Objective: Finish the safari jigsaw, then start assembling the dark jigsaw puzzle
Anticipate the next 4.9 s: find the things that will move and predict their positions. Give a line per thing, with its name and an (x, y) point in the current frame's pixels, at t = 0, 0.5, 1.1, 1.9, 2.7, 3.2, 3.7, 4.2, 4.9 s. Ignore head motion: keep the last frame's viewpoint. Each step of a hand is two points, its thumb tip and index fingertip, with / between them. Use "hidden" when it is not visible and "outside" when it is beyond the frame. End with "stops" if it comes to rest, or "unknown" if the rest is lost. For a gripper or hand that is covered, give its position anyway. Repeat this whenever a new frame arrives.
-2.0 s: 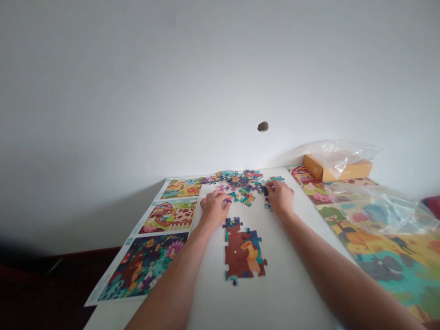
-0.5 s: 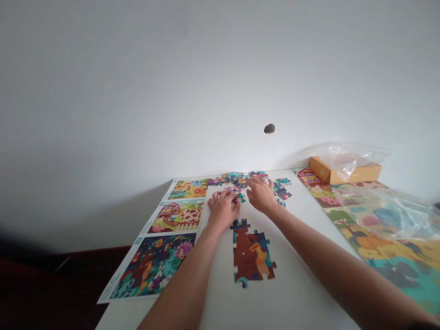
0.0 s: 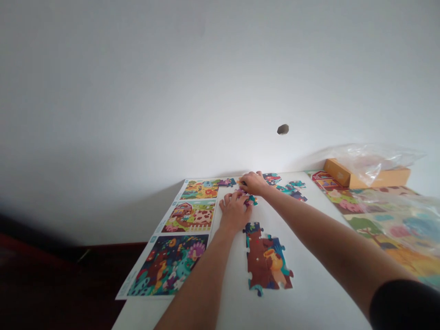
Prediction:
dark puzzle piece with orange moon: hidden hidden (264, 193) (260, 190) (257, 197) stops
left hand: (250, 204)/(250, 199) (249, 204)/(249, 199) (255, 208)/(252, 193) (249, 201)/(242, 192) (250, 206)/(251, 199) (250, 205)/(248, 193) (250, 204)/(250, 190) stops
right hand: (241, 186)/(240, 184) (244, 184)/(244, 188) (271, 190)/(268, 192) (266, 198)/(263, 195) (262, 202)/(258, 194) (261, 201)/(260, 191) (260, 203)/(257, 185) (270, 202)/(259, 186) (263, 199)/(258, 191)

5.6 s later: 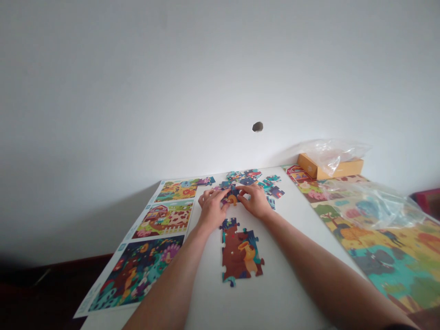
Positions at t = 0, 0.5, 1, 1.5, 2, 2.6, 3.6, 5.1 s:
teal leaf-pattern puzzle piece: (271, 203) (271, 203) (271, 203) (271, 203) (271, 203) (271, 203) (271, 203) (261, 202)
dark puzzle piece with orange moon: (232, 197) (230, 205) (230, 207) (237, 201) (237, 202) (233, 204) (231, 202) hidden
left hand: (226, 204)/(230, 190) (222, 201)/(227, 195) (224, 202)/(228, 197) (228, 204)/(231, 197) (231, 205)/(233, 203) (231, 205)/(233, 202) (228, 203)/(229, 199) (241, 219)/(241, 205)
right hand: (240, 196)/(235, 188) (235, 199)/(234, 192) (235, 198)/(234, 197) (244, 194)/(242, 194) (244, 195)/(244, 194) (239, 201)/(235, 199) (235, 209)/(234, 198) (263, 213)/(267, 200)

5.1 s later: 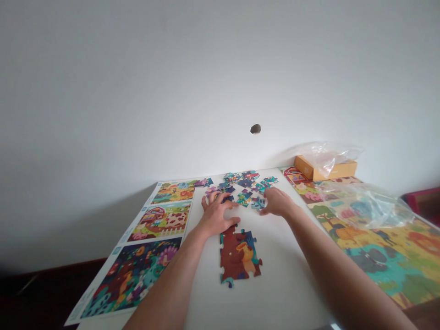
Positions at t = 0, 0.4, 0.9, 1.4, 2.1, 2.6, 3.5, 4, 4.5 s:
teal leaf-pattern puzzle piece: (258, 204) (256, 204) (249, 202) (239, 206) (236, 215) (239, 265) (234, 286) stops
left hand: (238, 220)/(238, 207) (238, 223)/(239, 208) (237, 220)/(239, 206) (230, 200)/(233, 201) (229, 199)/(233, 197) (234, 217)/(240, 214) stops
right hand: (261, 214)/(265, 201) (261, 213)/(263, 201) (257, 203)/(258, 200) (246, 205)/(248, 205) (241, 212)/(243, 211) (242, 257)/(248, 251) (238, 275)/(247, 264) (240, 281)/(222, 280) (242, 284)/(224, 276)

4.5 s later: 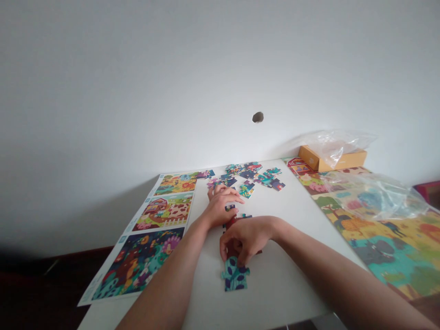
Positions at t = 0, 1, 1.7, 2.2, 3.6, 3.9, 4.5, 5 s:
left hand: (235, 210)/(244, 205) (235, 210)/(243, 205) (236, 210)/(243, 206) (236, 210)/(240, 203) (227, 196)/(223, 188) (225, 196)/(223, 188) (223, 193)/(223, 186) (221, 193)/(222, 189)
right hand: (244, 272)/(226, 264) (243, 271)/(224, 268) (241, 265)/(228, 270) (239, 268)/(228, 272) (252, 187)/(251, 184) (254, 187)/(251, 184) (241, 193)/(240, 189) (254, 181)/(252, 177)

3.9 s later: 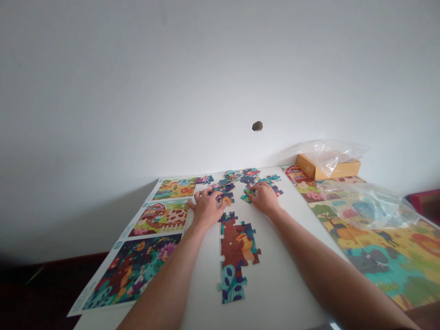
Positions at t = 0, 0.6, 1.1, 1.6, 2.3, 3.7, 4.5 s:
dark blue puzzle piece: hidden hidden hidden hidden (246, 182) (239, 187) (235, 191)
left hand: (224, 202)/(222, 195) (222, 199)/(221, 192) (220, 199)/(220, 195) (233, 207)/(232, 198) (235, 214)/(238, 205) (232, 202)/(232, 187) (227, 196)/(230, 189)
right hand: (252, 193)/(249, 190) (239, 200)/(238, 196) (252, 188)/(250, 183) (251, 187)/(251, 186) (255, 189)/(253, 175) (244, 189)/(244, 180) (241, 191)/(239, 189)

